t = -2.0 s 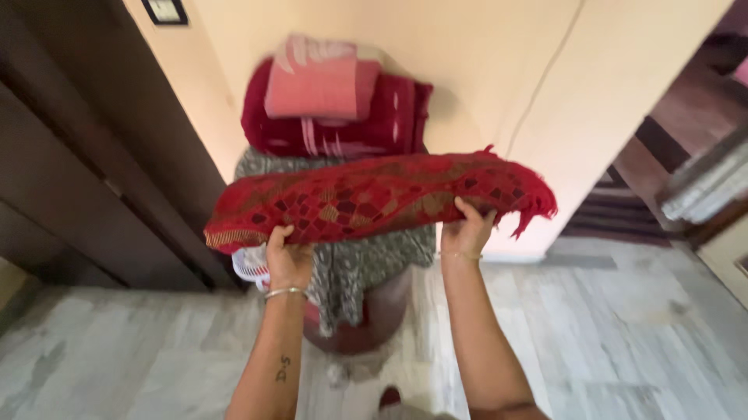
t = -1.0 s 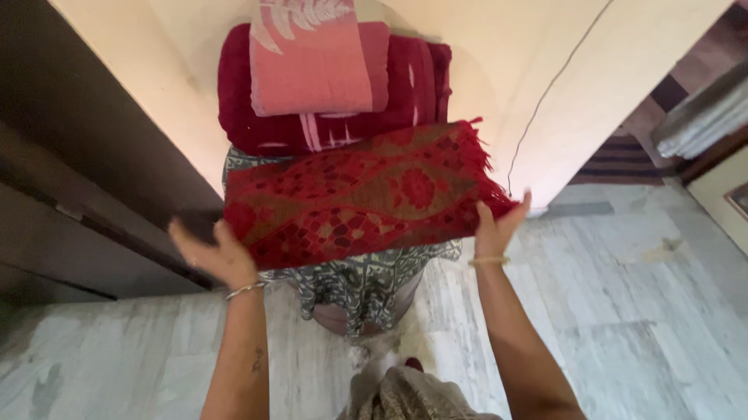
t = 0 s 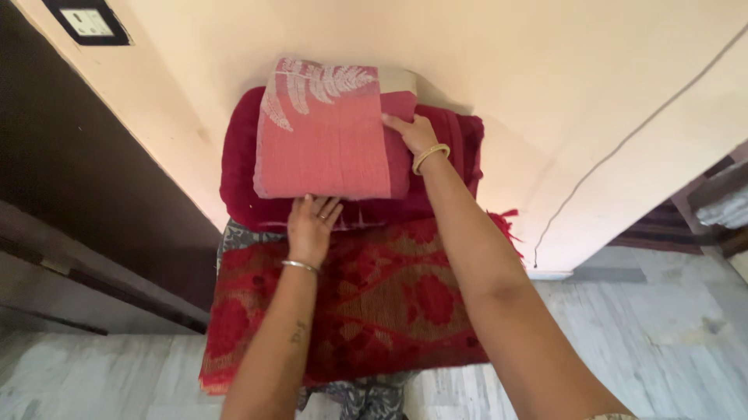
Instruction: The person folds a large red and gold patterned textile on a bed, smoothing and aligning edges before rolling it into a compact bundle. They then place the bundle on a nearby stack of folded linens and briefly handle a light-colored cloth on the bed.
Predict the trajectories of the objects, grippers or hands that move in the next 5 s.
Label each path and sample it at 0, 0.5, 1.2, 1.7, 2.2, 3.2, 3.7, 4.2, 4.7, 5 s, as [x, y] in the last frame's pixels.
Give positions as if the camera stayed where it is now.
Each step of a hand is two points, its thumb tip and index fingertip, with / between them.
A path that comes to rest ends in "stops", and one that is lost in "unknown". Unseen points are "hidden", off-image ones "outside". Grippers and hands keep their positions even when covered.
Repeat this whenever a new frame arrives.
red and gold fringed textile: [365, 301] [365, 301] [365, 301] [365, 301] [365, 301] [365, 301] [365, 301] [382, 269] [370, 229] [378, 245]
pink and maroon leaf-print sheet: [333, 131] [312, 135] [202, 45] [463, 64] [447, 94] [406, 151] stops
left hand: [307, 192]/[309, 185] [276, 188]/[297, 165] [147, 107]/[173, 57] [400, 112]/[382, 88] [312, 90]/[326, 81] [315, 150]/[297, 116] [288, 194]/[267, 156] [275, 290]/[254, 291] [263, 275]/[270, 262] [276, 271]/[276, 259]
right hand: [384, 118]/[384, 116] [314, 146]/[324, 98] [258, 39]/[246, 37] [504, 104]/[504, 90] [509, 132]/[512, 121] [435, 146]/[450, 128] [506, 211]/[525, 192] [505, 250]/[528, 230] [495, 259]/[475, 260] [493, 253]/[477, 244]

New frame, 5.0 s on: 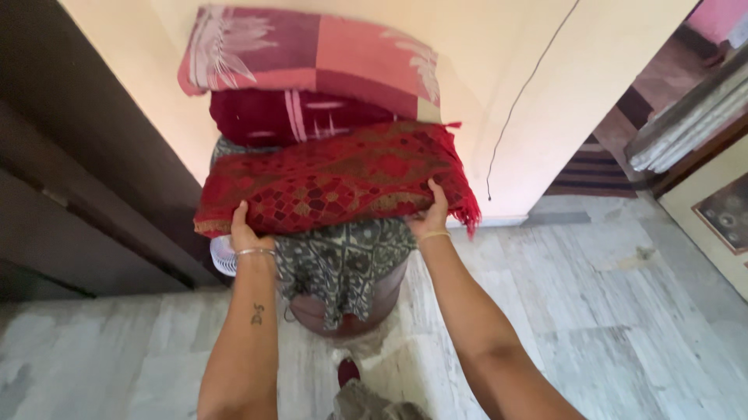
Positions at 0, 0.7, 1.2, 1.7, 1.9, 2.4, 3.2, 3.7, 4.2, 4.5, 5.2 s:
red and gold fringed textile: [333, 177] [323, 41] [331, 14] [335, 43] [336, 45] [334, 28] stops
left hand: [240, 200]/[241, 193] [154, 58]/[159, 19] [198, 26]/[202, 5] [183, 31]/[176, 19] [166, 16]/outside [298, 38]/[282, 18] [301, 136]/[281, 78] [319, 174]/[298, 122] [360, 315]/[333, 278] outside outside
right hand: [434, 180]/[422, 176] [510, 88]/[498, 59] [459, 63]/[452, 47] [490, 92]/[489, 87] [500, 78]/[517, 69] [346, 61]/[357, 26] [309, 115]/[306, 74] [327, 165]/[306, 122] [365, 318]/[338, 265] outside/[331, 415] outside

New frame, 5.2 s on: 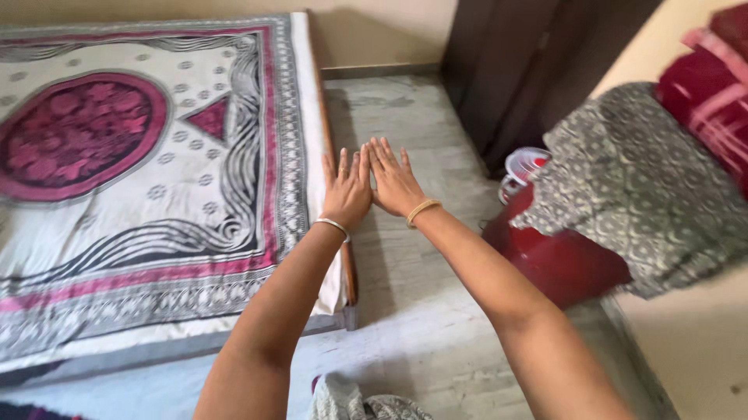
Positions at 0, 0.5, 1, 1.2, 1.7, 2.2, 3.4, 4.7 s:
beige striped fringed cloth: hidden outside outside outside outside outside outside [22, 118]
left hand: [368, 183]/[362, 146] [276, 208]/[262, 175] [175, 230]/[149, 198] [140, 231]/[114, 201] [32, 256]/outside [14, 268]/outside [4, 198]/outside unknown
right hand: [368, 185]/[370, 143] [279, 212]/[271, 169] [179, 231]/[158, 192] [147, 235]/[124, 194] [39, 257]/[7, 223] [18, 272]/outside [11, 187]/[3, 187] [104, 58]/[106, 47]

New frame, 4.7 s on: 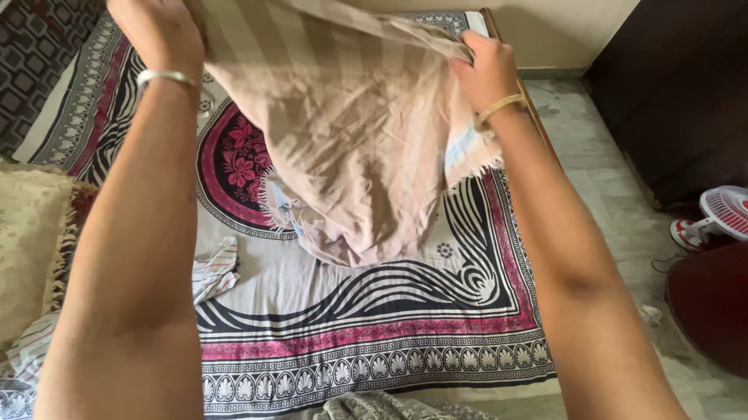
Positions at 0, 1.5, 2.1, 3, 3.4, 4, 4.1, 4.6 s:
beige striped fringed cloth: [356, 134] [339, 236] [342, 241] [348, 230] [353, 255] [368, 231] [374, 224] [412, 201]
right hand: [453, 56]/[459, 41] [416, 185]/[410, 180] [372, 213]/[367, 205] [450, 166]/[446, 170] [367, 215]/[363, 201] [417, 158]/[420, 157] [425, 144]/[428, 143] [537, 82]/[533, 94]

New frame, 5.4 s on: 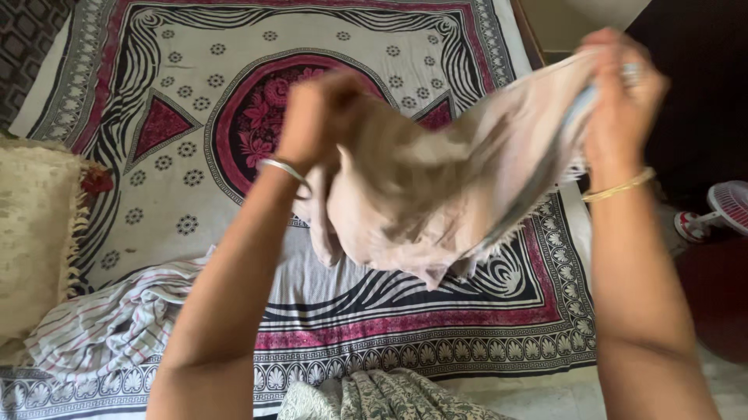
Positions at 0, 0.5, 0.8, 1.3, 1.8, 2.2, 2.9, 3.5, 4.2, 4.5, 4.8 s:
beige striped fringed cloth: [438, 181] [412, 218] [423, 200] [450, 171] [448, 175] [424, 193] [394, 212] [359, 205] [352, 251] [366, 243] [366, 244]
left hand: [362, 98]/[359, 91] [434, 146]/[425, 136] [401, 157]/[399, 149] [309, 156]/[312, 146] [271, 185]/[272, 174] [288, 166]/[285, 165] [393, 165]/[388, 153] [278, 124]/[284, 118] [324, 177]/[324, 156] [351, 184]/[351, 167] [352, 190]/[348, 170]
right hand: [604, 57]/[595, 59] [432, 162]/[431, 151] [465, 127]/[465, 125] [585, 55]/[582, 62] [637, 31]/[633, 37] [583, 50]/[575, 66] [414, 158]/[416, 146] [379, 175]/[384, 171] [345, 193]/[344, 185] [357, 174]/[353, 163] [368, 177]/[365, 159]

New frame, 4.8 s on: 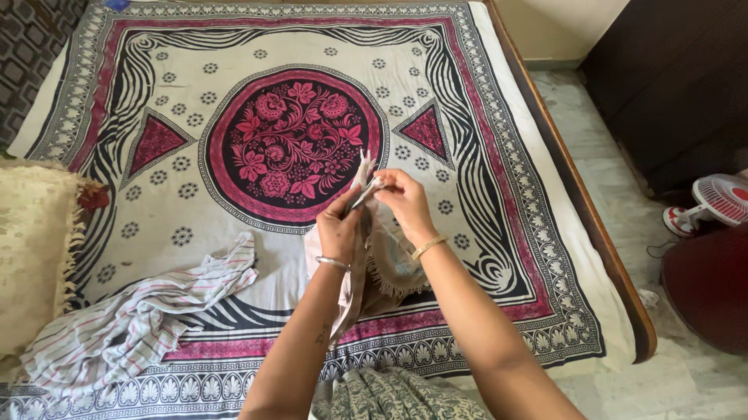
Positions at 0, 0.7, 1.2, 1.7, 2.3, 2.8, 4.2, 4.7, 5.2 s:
beige striped fringed cloth: [374, 259] [372, 258] [367, 260] [366, 259] [376, 249] [377, 197] [399, 188] [399, 182] [413, 185]
left hand: [360, 206]/[357, 186] [360, 203]/[349, 179] [355, 197]/[360, 190] [355, 198]/[360, 188] [345, 200]/[342, 192] [300, 208]/[298, 196] [343, 216]/[340, 213] [379, 211]/[356, 199] [343, 210]/[344, 205]
right hand: [376, 193]/[374, 176] [368, 197]/[368, 192] [370, 186]/[371, 186] [366, 185]/[359, 169] [378, 146]/[376, 147] [450, 23]/[446, 23] outside outside outside

